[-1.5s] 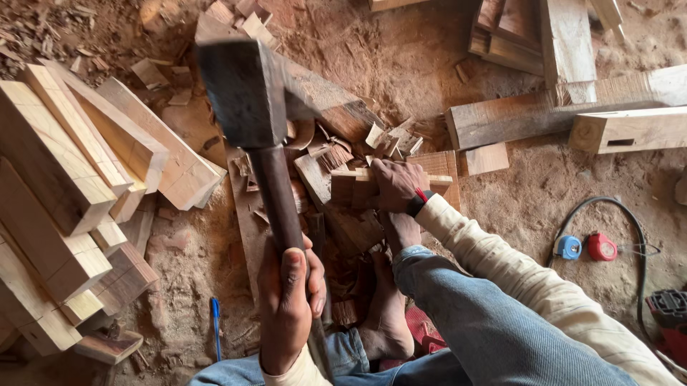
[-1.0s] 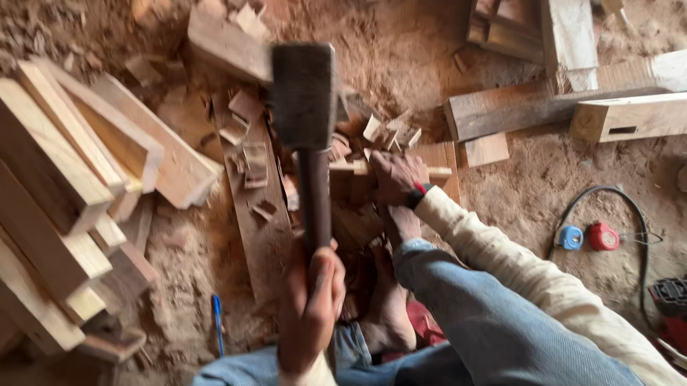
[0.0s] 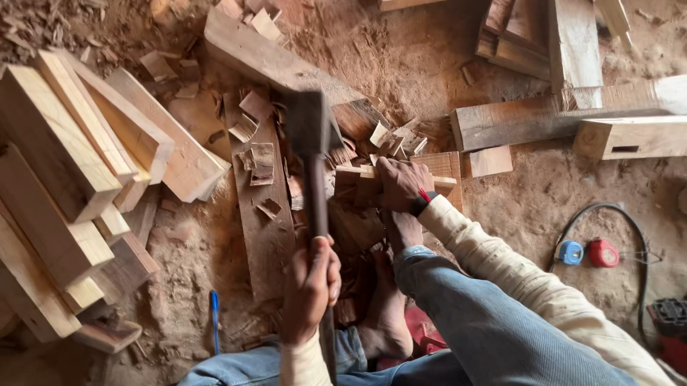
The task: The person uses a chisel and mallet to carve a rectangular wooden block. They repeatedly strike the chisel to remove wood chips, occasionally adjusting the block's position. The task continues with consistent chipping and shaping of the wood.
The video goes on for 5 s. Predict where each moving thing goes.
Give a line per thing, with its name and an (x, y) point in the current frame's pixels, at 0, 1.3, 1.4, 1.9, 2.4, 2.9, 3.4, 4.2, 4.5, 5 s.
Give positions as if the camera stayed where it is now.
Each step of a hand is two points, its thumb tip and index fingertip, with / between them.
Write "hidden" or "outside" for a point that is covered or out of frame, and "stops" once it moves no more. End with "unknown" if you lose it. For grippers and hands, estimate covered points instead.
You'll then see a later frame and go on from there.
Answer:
iron adze hammer with dark handle: (315, 177) (265, 158) (301, 163) (274, 155) (291, 169) (317, 183) (329, 202) (276, 267) (281, 265) (282, 270)
reddish wooden block with cut tenons: (386, 187) (388, 187) (390, 186) (387, 187) (391, 186) (391, 183) (392, 177) (371, 172) (374, 170) (383, 176)
left hand: (323, 239)/(338, 248) (286, 262)/(305, 254) (313, 253)/(331, 256) (293, 260)/(312, 256) (302, 256)/(318, 254) (320, 249)/(335, 260) (335, 253)/(345, 259) (277, 310)/(260, 309) (283, 307)/(271, 310) (281, 307)/(262, 302)
right hand: (372, 198)/(384, 168) (381, 198)/(383, 162) (376, 198)/(384, 166) (378, 197)/(383, 167) (376, 195)/(386, 170) (377, 191)/(387, 166) (376, 187)/(388, 163) (361, 149)/(356, 141) (355, 173)/(355, 150) (374, 137)/(376, 127)

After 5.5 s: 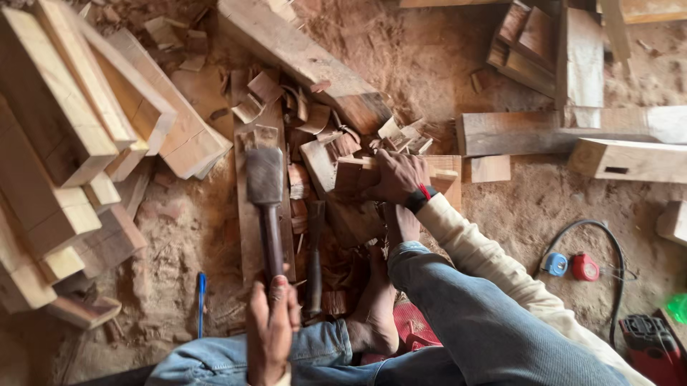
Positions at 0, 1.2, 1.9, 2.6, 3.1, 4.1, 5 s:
iron adze hammer with dark handle: (269, 225) (308, 172) (340, 189) (265, 221) (265, 241) stops
wide steel chisel: (315, 257) (315, 257) (315, 257) (315, 257) (315, 257) (356, 143) (324, 161)
reddish wooden block with cut tenons: (389, 179) (389, 180) (394, 183) (382, 174) (380, 190) (384, 199) (384, 199)
left hand: (279, 280)/(289, 278) (316, 236)/(331, 239) (342, 235)/(354, 243) (268, 265)/(262, 268) (301, 280)/(290, 274) (279, 255)/(255, 246) (280, 261)/(282, 253)
right hand: (364, 195)/(376, 151) (369, 193)/(382, 160) (369, 193)/(382, 166) (370, 186)/(369, 145) (355, 179)/(363, 161) (351, 158)/(344, 135) (318, 175)/(320, 130)

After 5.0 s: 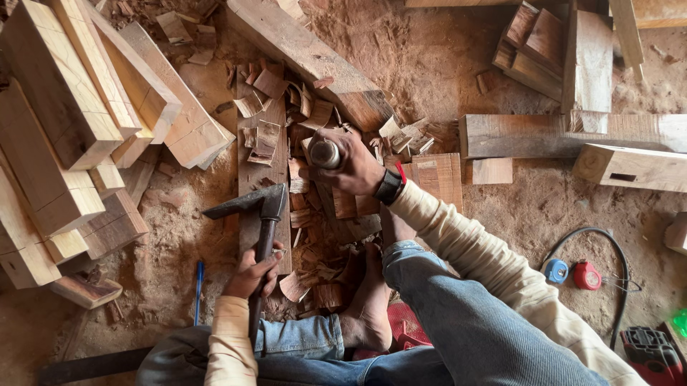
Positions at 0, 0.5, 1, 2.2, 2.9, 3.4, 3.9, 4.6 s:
iron adze hammer with dark handle: (266, 234) (268, 235) (268, 240) (301, 238) (292, 235) (269, 272) (276, 280) (276, 280)
wide steel chisel: (326, 159) (344, 169) (337, 168) (349, 196) (341, 213) (392, 208) (391, 235) (324, 249)
left hand: (279, 256)/(282, 249) (282, 256)/(281, 252) (291, 269)/(285, 266) (305, 264)/(290, 246) (302, 267)/(284, 253) (284, 268)/(256, 257) (389, 238)/(357, 198) (331, 261)/(314, 244)
right hand: (320, 172)/(324, 128) (333, 174)/(326, 157) (321, 179)/(326, 137) (342, 204)/(341, 165) (343, 212)/(348, 176) (467, 120)/(440, 130) (441, 137)/(408, 140) (339, 268)/(326, 249)

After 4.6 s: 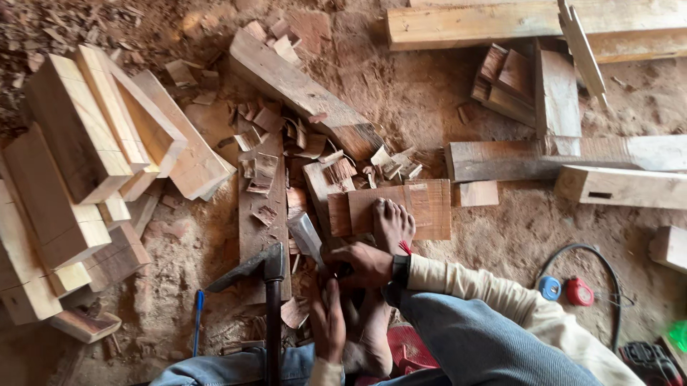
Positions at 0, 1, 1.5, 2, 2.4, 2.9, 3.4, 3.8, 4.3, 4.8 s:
wide steel chisel: (322, 263) (351, 272) (350, 267) (348, 257) (351, 262) (348, 261) (348, 253) (338, 219) (340, 234) (339, 237)
left hand: (331, 280)/(315, 265) (355, 301)/(340, 274) (354, 268)/(340, 245) (353, 280)/(340, 256) (351, 263)/(341, 240) (350, 268)/(340, 244) (352, 245)/(341, 223) (347, 247)/(336, 224) (344, 251)/(336, 230) (343, 242)/(335, 224)
right hand: (339, 287)/(326, 269) (375, 211)/(363, 178) (371, 213)/(361, 178) (368, 212)/(359, 174) (367, 205)/(360, 177) (363, 198)/(360, 175) (367, 201)/(361, 172) (361, 195)/(358, 169) (361, 208)/(362, 172) (363, 203)/(359, 174)

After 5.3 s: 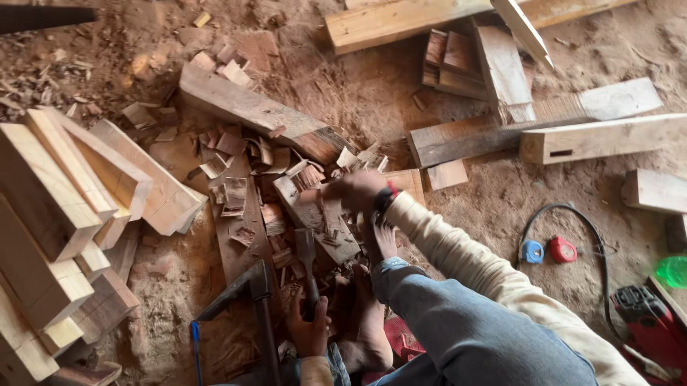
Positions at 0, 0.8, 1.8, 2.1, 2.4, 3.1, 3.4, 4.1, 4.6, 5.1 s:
wide steel chisel: (309, 273) (308, 280) (307, 280) (306, 280) (311, 282) (319, 278) (312, 277) (292, 300) stops
reddish wooden block with cut tenons: (349, 198) (372, 171) (411, 157) (428, 167) (430, 170) (490, 119) (501, 72) hidden hidden (560, 42)
plain brown rectangular wooden block: (106, 302) (106, 302) (106, 302) (106, 302) (106, 302) (106, 302) (106, 302) (92, 307) (92, 320) (218, 276)
left hand: (323, 297)/(303, 288) (323, 301)/(307, 302) (323, 300)/(311, 304) (324, 302)/(312, 306) (329, 301)/(314, 302) (333, 298)/(324, 293) (327, 299)/(310, 296) (90, 311)/(88, 324) (104, 322)/(116, 320) (194, 327)/(175, 307)
right hand: (340, 204)/(335, 184) (386, 181)/(374, 160) (409, 157)/(414, 155) (434, 192)/(454, 179) (427, 207)/(439, 203) (365, 230)/(363, 218) (359, 230)/(356, 211) (370, 213)/(366, 199) (366, 215)/(363, 207) (328, 228)/(313, 198)

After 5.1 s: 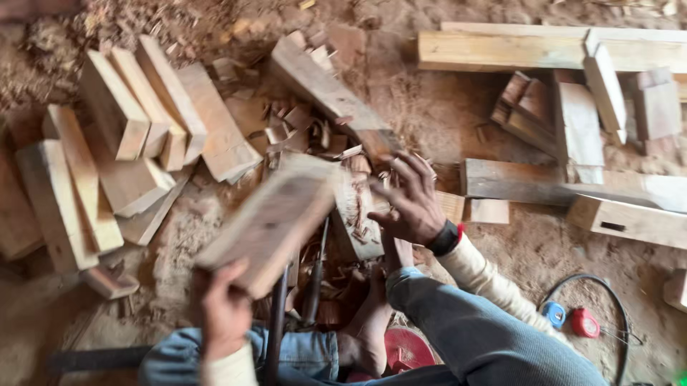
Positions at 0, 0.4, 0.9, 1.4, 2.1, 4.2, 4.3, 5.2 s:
iron adze hammer with dark handle: (279, 300) (279, 300) (279, 300) (279, 300) (284, 274) (177, 205) (328, 186) (166, 223)
wide steel chisel: (317, 273) hidden hidden hidden (381, 178) (361, 184) (364, 189) (354, 193)
plain brown rectangular wooden block: (272, 225) (418, 171) (410, 203) (408, 205) (430, 201) stops
left hand: (237, 265)/(223, 245) (367, 195)/(361, 176) (364, 279)/(362, 266) (329, 290)/(318, 264) (301, 257)/(296, 247) (310, 192)/(293, 185) (362, 162)/(352, 169) (314, 222)/(297, 217)
right hand: (375, 215)/(374, 181) (435, 194)/(447, 177) (427, 214)/(428, 197) (428, 217)/(419, 193) (368, 205)/(380, 159) (355, 199)/(361, 167) (355, 203)/(356, 173) (355, 208)/(362, 172)

